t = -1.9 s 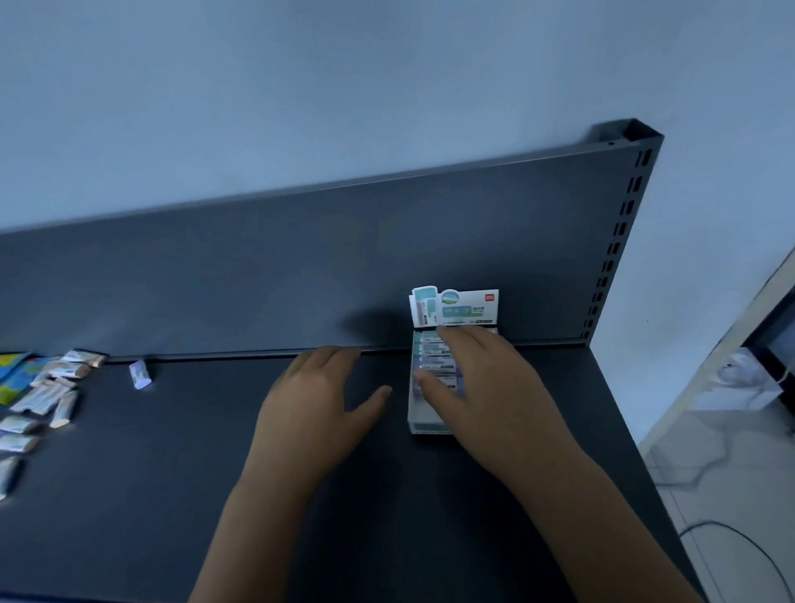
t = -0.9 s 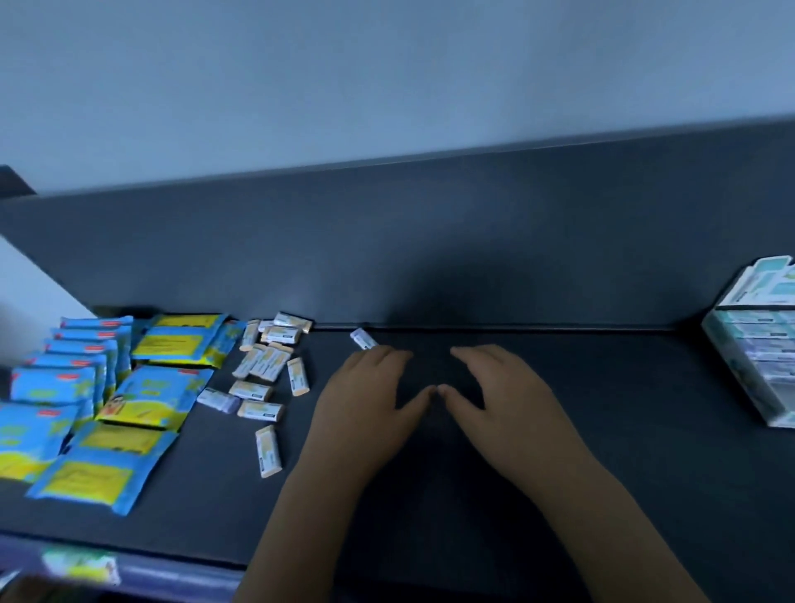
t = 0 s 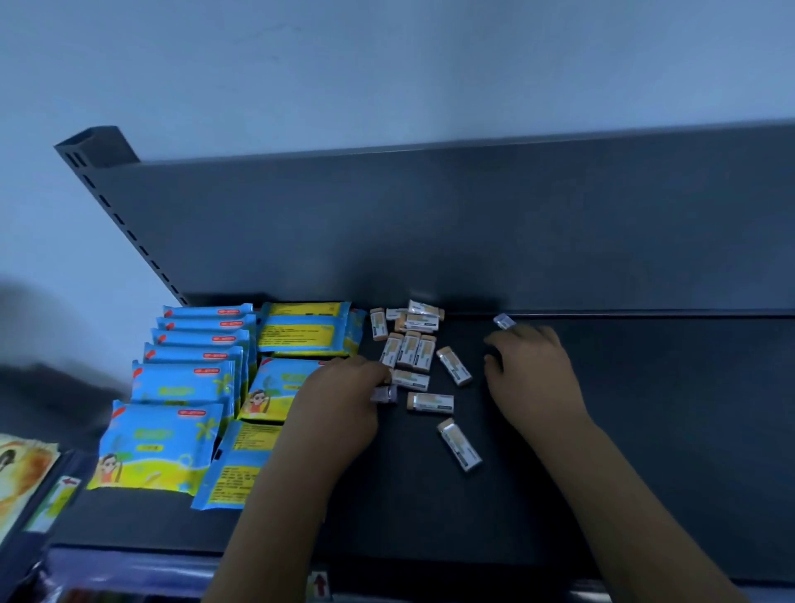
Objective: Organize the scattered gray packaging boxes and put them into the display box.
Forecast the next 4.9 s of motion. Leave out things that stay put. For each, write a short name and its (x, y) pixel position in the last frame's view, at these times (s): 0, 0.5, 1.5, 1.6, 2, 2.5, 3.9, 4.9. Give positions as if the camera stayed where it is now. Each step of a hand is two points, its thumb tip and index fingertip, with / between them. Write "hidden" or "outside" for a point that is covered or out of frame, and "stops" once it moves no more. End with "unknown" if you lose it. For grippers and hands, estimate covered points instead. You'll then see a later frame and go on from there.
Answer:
gray-purple eraser box: (504, 322) (475, 350) (478, 370) (477, 365) (450, 374) (451, 382) outside outside
gray-purple eraser box: (384, 394) (383, 398) (383, 406) (384, 406) (390, 394) (401, 375) outside outside
left hand: (364, 398)/(388, 384) (391, 394)/(400, 392) (377, 403)/(396, 391) (364, 409)/(396, 386) (393, 401)/(394, 389) (398, 385)/(403, 362) outside outside
right hand: (498, 363)/(499, 360) (504, 366)/(476, 356) (495, 378)/(483, 365) (494, 375)/(483, 360) (470, 381)/(450, 360) (477, 398)/(459, 375) outside outside

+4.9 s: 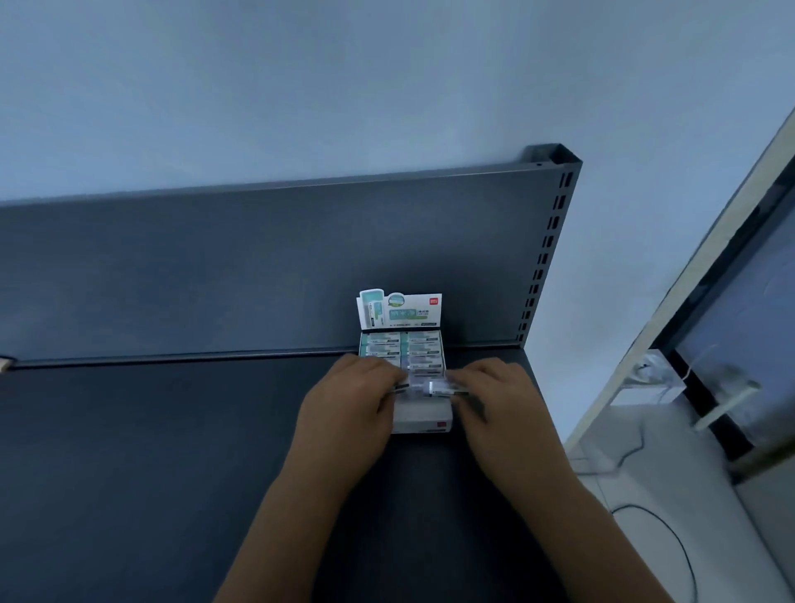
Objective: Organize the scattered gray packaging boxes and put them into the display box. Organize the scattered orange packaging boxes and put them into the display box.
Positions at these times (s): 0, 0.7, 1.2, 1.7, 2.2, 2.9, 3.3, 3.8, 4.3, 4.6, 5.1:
gray-purple eraser box: (445, 388) (416, 376) stops
gray-purple eraser box: (407, 387) (393, 378) (393, 381) (390, 381) stops
left hand: (381, 398)/(403, 378) (373, 391)/(382, 387) (374, 395)/(378, 398) (396, 409)/(390, 385) (342, 409)/(319, 383) (149, 449)/(154, 409) (29, 461)/(41, 428) outside outside outside outside
right hand: (462, 402)/(451, 376) (434, 379)/(426, 373) (431, 382)/(429, 383) (423, 398)/(424, 384) (389, 389)/(396, 351) (142, 447)/(186, 398) (28, 455)/(74, 414) outside outside outside outside

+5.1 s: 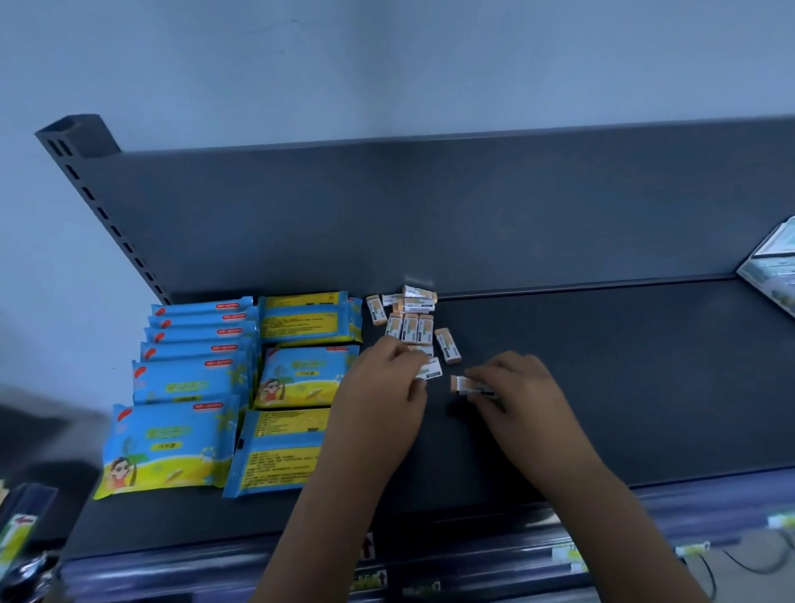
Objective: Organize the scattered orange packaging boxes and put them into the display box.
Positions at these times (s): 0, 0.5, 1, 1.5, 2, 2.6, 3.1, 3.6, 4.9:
orange eraser box: (471, 385) (578, 345) (739, 337) outside outside outside outside outside outside
orange eraser box: (429, 369) (518, 362) (683, 342) (783, 339) outside outside outside outside outside
left hand: (415, 379)/(424, 358) (510, 370)/(523, 357) (692, 351)/(704, 336) (789, 347)/outside outside outside outside outside (794, 325)/(726, 295)
right hand: (476, 400)/(468, 379) (592, 360)/(587, 335) (761, 348)/(753, 324) outside outside outside outside outside outside/(786, 292)

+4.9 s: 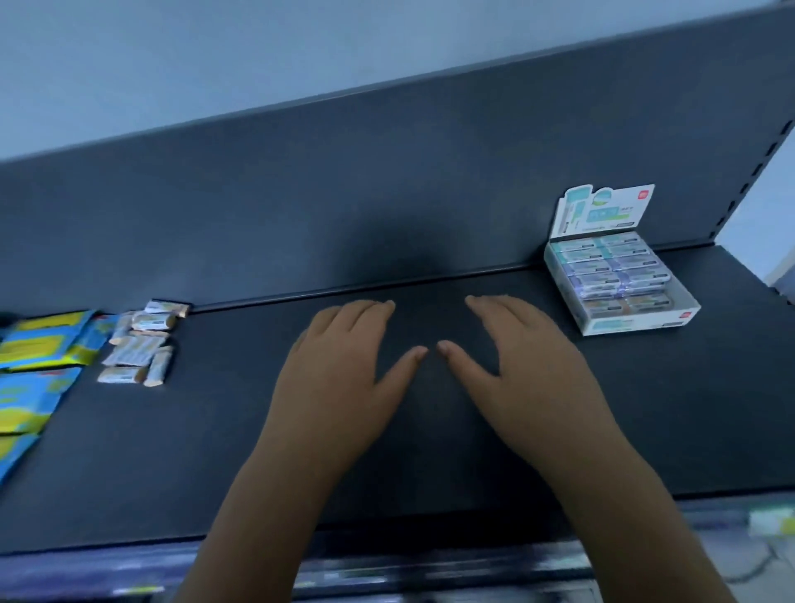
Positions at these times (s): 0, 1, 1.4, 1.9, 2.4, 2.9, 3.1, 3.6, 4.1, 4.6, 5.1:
orange eraser box: (159, 366) (159, 366) (156, 365) (170, 379) (221, 365) (322, 366) (355, 345) (492, 316) (693, 273) (700, 279) (680, 294)
orange eraser box: (122, 374) (108, 377) (102, 378) (95, 391) (143, 375) (239, 371) (263, 355) (422, 319) (633, 295) (648, 289) (658, 292)
left hand: (420, 347)/(389, 306) (92, 397)/(107, 375) (92, 397)/(109, 374) (94, 389)/(100, 381) (148, 383)/(154, 370) (239, 380)/(254, 355) (262, 362)/(278, 342) (406, 330)/(422, 317) (596, 307)/(605, 290) (608, 301)/(621, 292) (657, 313)/(609, 322)
right hand: (443, 344)/(470, 298) (160, 388)/(197, 362) (137, 376)/(154, 380) (164, 384)/(165, 380) (229, 375)/(221, 355) (336, 375)/(325, 352) (372, 354)/(363, 327) (517, 328)/(505, 302) (704, 293)/(695, 264) (701, 290)/(687, 276) (678, 297)/(660, 293)

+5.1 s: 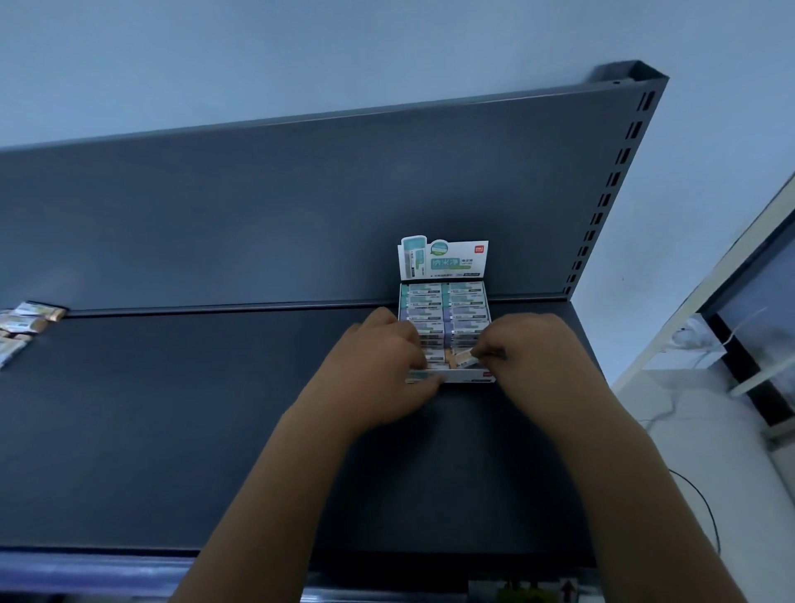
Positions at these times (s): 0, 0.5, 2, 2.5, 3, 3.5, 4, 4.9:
orange eraser box: (432, 356) (429, 358) (390, 355) stops
orange eraser box: (3, 352) (3, 352) (3, 352) (3, 352) (2, 343) (31, 359) (44, 368) (25, 368)
left hand: (441, 373)/(423, 373) (443, 382)/(416, 373) (85, 392)/(94, 356) outside outside outside outside outside
right hand: (483, 356)/(471, 349) (462, 364)/(470, 368) (107, 394)/(176, 353) outside/(56, 366) outside outside (1, 373)/(13, 372) outside

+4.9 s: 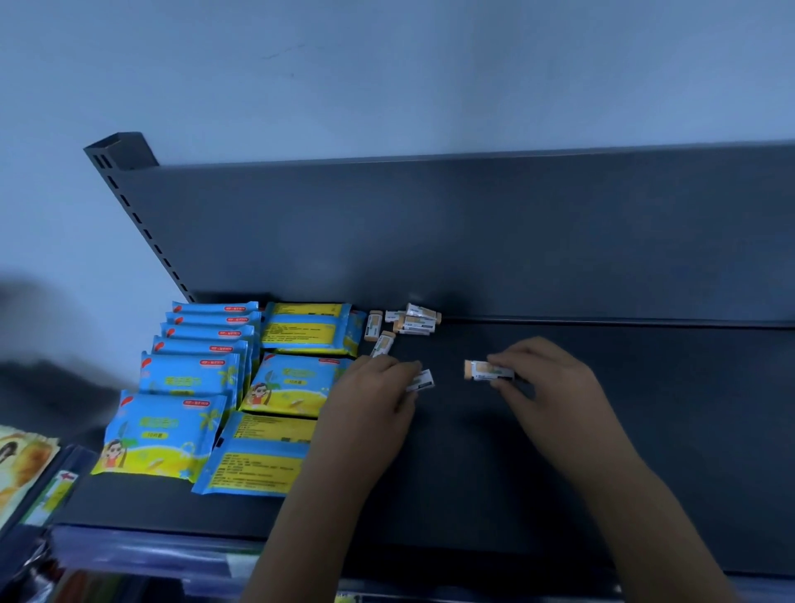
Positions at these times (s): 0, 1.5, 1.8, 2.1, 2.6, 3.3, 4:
orange eraser box: (488, 370) outside outside outside outside outside outside
orange eraser box: (420, 380) outside outside outside outside outside outside
left hand: (408, 392)/(419, 365) outside outside outside outside outside outside
right hand: (499, 385)/(490, 362) outside outside outside outside outside outside

